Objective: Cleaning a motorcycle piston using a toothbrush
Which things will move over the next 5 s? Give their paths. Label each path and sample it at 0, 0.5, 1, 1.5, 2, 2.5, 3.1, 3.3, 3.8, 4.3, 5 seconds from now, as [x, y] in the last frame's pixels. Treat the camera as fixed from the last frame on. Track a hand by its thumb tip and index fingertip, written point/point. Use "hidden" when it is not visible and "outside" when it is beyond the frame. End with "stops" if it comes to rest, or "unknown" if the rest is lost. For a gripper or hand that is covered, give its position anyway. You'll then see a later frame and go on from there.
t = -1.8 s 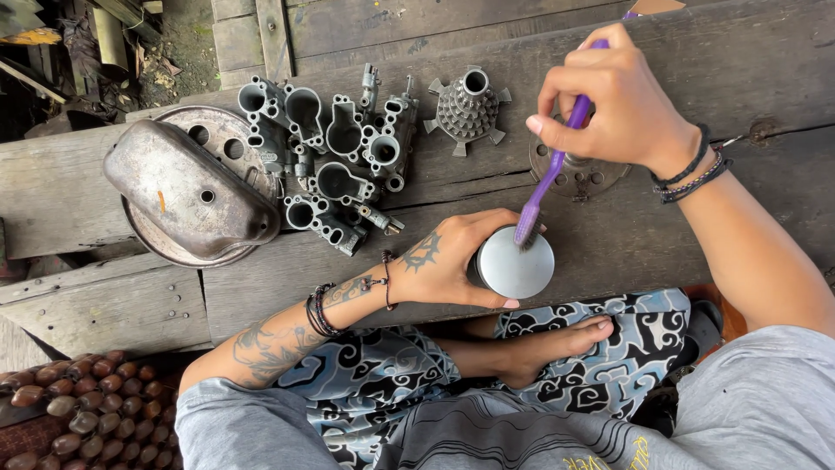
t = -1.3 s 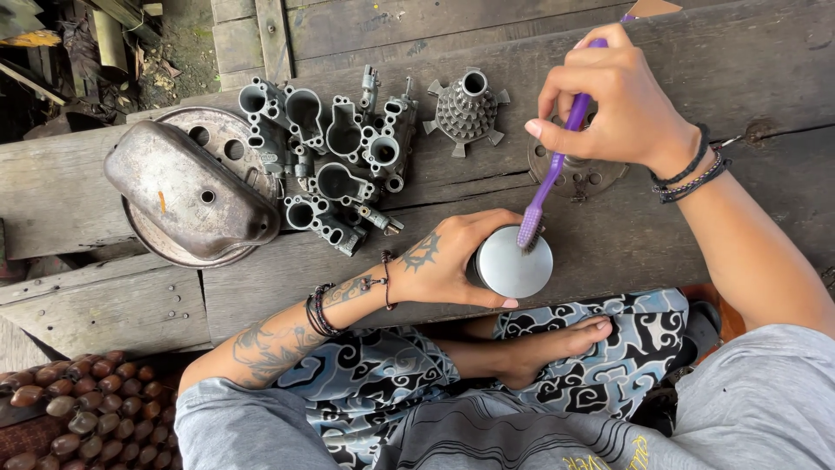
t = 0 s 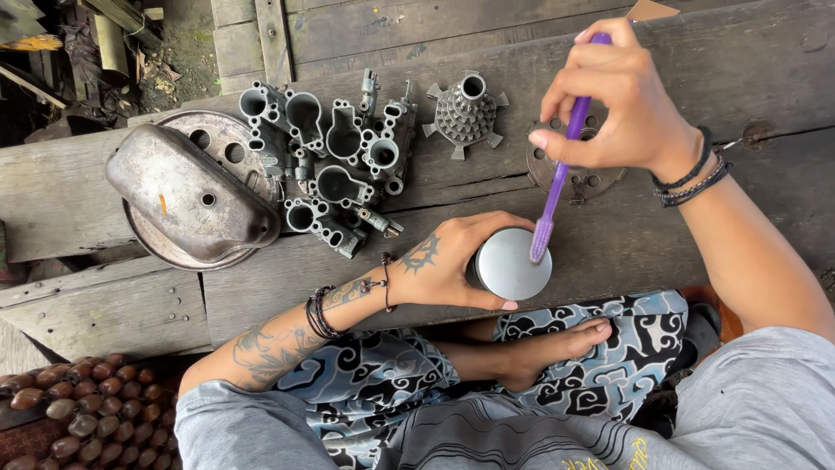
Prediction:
purple toothbrush: [569, 149] [561, 156] [564, 157] [553, 169] [556, 164] [562, 155] [564, 154] [557, 170] [558, 166] [562, 160] [553, 183]
right hand: [539, 133]/[552, 124] [534, 138]/[547, 132] [535, 141]/[549, 131] [529, 155]/[540, 145] [530, 146]/[543, 140] [533, 139]/[546, 131] [535, 137]/[549, 131] [530, 155]/[543, 144] [529, 150]/[544, 140] [531, 144]/[548, 137] [523, 167]/[540, 155]

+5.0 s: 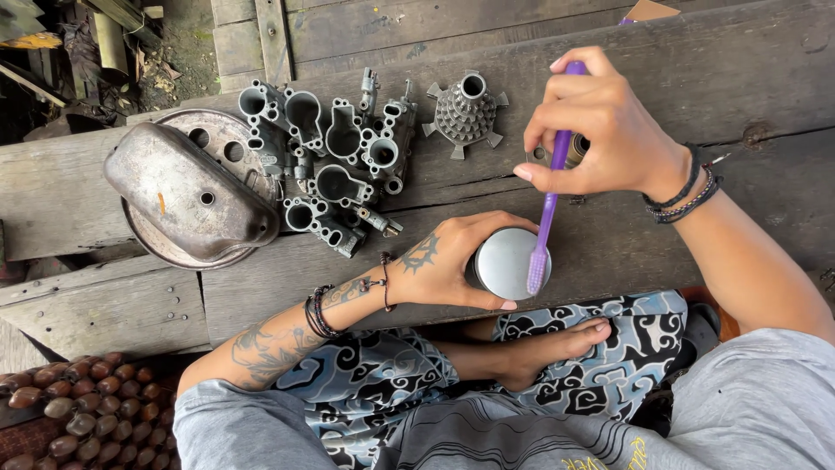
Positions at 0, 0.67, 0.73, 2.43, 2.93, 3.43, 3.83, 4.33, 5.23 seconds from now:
silver metal piston: [511, 264] [512, 262] [512, 262] [507, 270] [506, 267] [504, 285] [499, 290] [498, 349] [477, 318]
purple toothbrush: [555, 178] [566, 144] [569, 137] [558, 162] [556, 180] [555, 197] [515, 176] [628, 379] [512, 360]
left hand: [506, 310]/[532, 236] [506, 305]/[532, 230] [507, 305]/[531, 229] [501, 311]/[528, 237] [496, 304]/[525, 231] [492, 326]/[523, 252] [493, 338]/[519, 267] [461, 393]/[542, 312] [451, 318]/[529, 262]
right hand: [524, 161]/[541, 149] [539, 126]/[552, 118] [540, 121]/[555, 114] [533, 140]/[548, 135] unknown

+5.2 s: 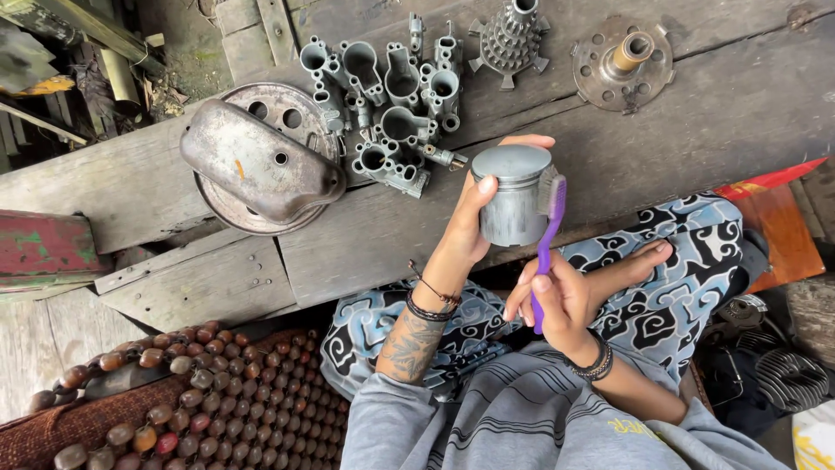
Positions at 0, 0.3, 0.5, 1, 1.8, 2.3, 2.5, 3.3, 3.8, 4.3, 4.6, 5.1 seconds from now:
silver metal piston: [511, 195] [504, 196] [499, 192] [519, 196] [518, 216] [524, 224] [524, 232] [503, 223] [519, 228] [519, 227] [515, 226] [504, 220]
purple toothbrush: [544, 252] [520, 293] [528, 298] [527, 274] [514, 292] [517, 296] [514, 300] [499, 290] [514, 287] [524, 282] [520, 281] [504, 281]
left hand: [492, 189]/[546, 146] [473, 179]/[539, 141] [450, 167]/[531, 135] [488, 195]/[545, 147] [485, 203]/[557, 170] [504, 227]/[563, 171] [500, 241]/[564, 177] [460, 208]/[543, 170] [489, 220]/[558, 170] [485, 214]/[555, 170] [481, 211]/[554, 170] [464, 202]/[542, 166]
right hand: [539, 280]/[523, 287] [514, 315]/[499, 325] [531, 318]/[508, 316] [533, 285]/[495, 276] [523, 315]/[489, 317] [522, 311]/[494, 310] [516, 314]/[490, 313] [496, 323]/[481, 331] [506, 297]/[493, 303] [514, 288]/[506, 293] [511, 284]/[501, 294] [503, 297]/[488, 309]

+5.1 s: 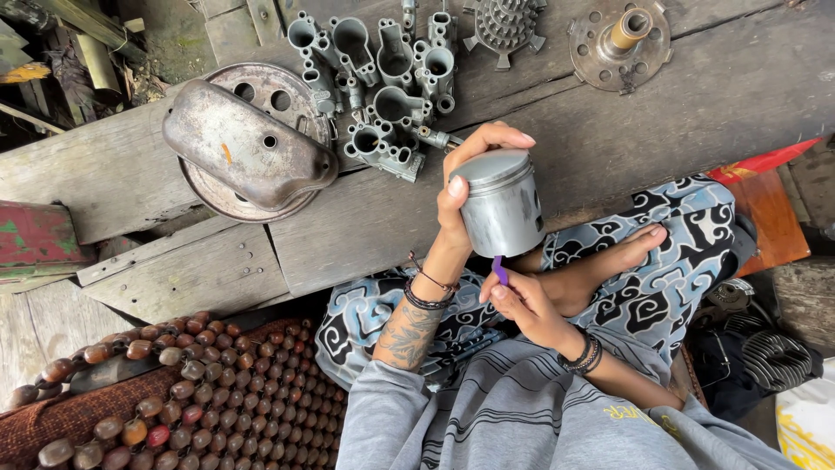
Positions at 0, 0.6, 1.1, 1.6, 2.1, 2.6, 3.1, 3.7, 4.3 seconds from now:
silver metal piston: [498, 202] [508, 206] [519, 213] [527, 212] [525, 214] [523, 226] [516, 223] [512, 217] [524, 217]
purple toothbrush: [498, 268] [512, 267] [508, 271] [506, 276] [504, 280] [509, 291] [518, 289] [513, 284] [534, 284]
left hand: [457, 185]/[536, 146] [478, 198]/[543, 148] [500, 210]/[558, 157] [517, 220]/[564, 159] [513, 219]/[562, 158] [507, 231]/[568, 170] [487, 211]/[563, 165] [483, 201]/[554, 160] [499, 210]/[562, 161]
right hand: [498, 284]/[483, 296] [506, 278]/[490, 287] [499, 276]/[481, 286] [502, 270]/[483, 281] [509, 280]/[479, 298] [516, 283]/[497, 319] [531, 283]/[522, 328] [526, 289]/[513, 332] [546, 286]/[545, 337]

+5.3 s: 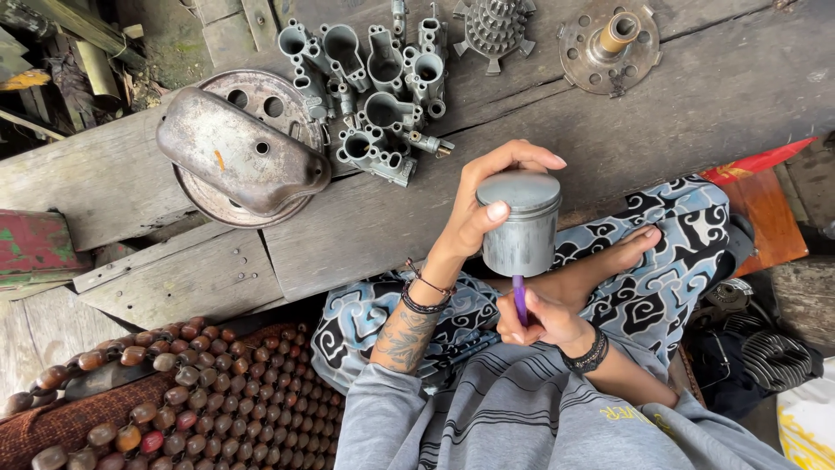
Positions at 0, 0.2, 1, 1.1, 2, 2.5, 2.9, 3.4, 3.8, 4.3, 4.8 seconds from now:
silver metal piston: [519, 222] [520, 224] [516, 217] [516, 216] [506, 215] [515, 217] [514, 217] [521, 221] [521, 230] [507, 229] [535, 243]
purple toothbrush: [518, 289] [517, 291] [498, 283] [498, 284] [503, 281] [498, 283] [504, 280] [515, 283] [516, 286] stops
left hand: [500, 217]/[558, 165] [503, 221]/[560, 166] [496, 210]/[553, 160] [498, 209]/[554, 159] [480, 201]/[546, 159] [498, 211]/[554, 160] [499, 210]/[550, 158] [519, 240]/[550, 165] [520, 255]/[548, 173] [500, 252]/[530, 171] [534, 269]/[568, 187]
right hand: [533, 294]/[521, 341] [531, 289]/[520, 341] [501, 295]/[481, 321] [500, 297]/[480, 322] [512, 288]/[495, 327] [503, 294]/[488, 328] [507, 284]/[491, 314] [520, 276]/[496, 291] [520, 270]/[501, 289] [514, 275]/[493, 303] [522, 278]/[499, 309]

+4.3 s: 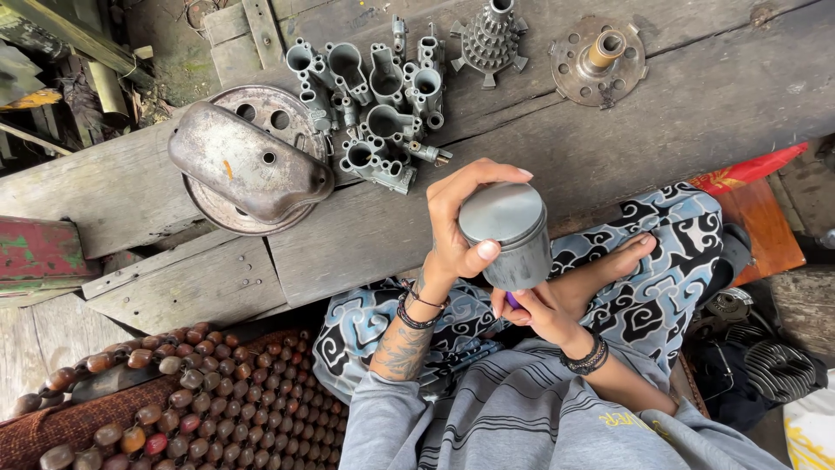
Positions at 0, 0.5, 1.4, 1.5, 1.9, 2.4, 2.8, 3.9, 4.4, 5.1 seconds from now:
silver metal piston: [506, 232] [533, 246] [521, 220] [511, 218] [515, 237] [507, 230] [525, 237] stops
left hand: [499, 254]/[528, 177] [533, 270]/[564, 192] [539, 275]/[546, 161] [526, 271]/[535, 155] [525, 293]/[551, 192] [513, 283]/[544, 186] [532, 292]/[562, 194] stops
right hand: [514, 281]/[494, 310] [522, 285]/[500, 316] [530, 285]/[501, 306] [526, 288]/[501, 308] [519, 303]/[498, 343] [523, 301]/[505, 342] [525, 293]/[502, 335] [520, 298]/[501, 334] [515, 300]/[494, 334] [525, 299]/[500, 333]

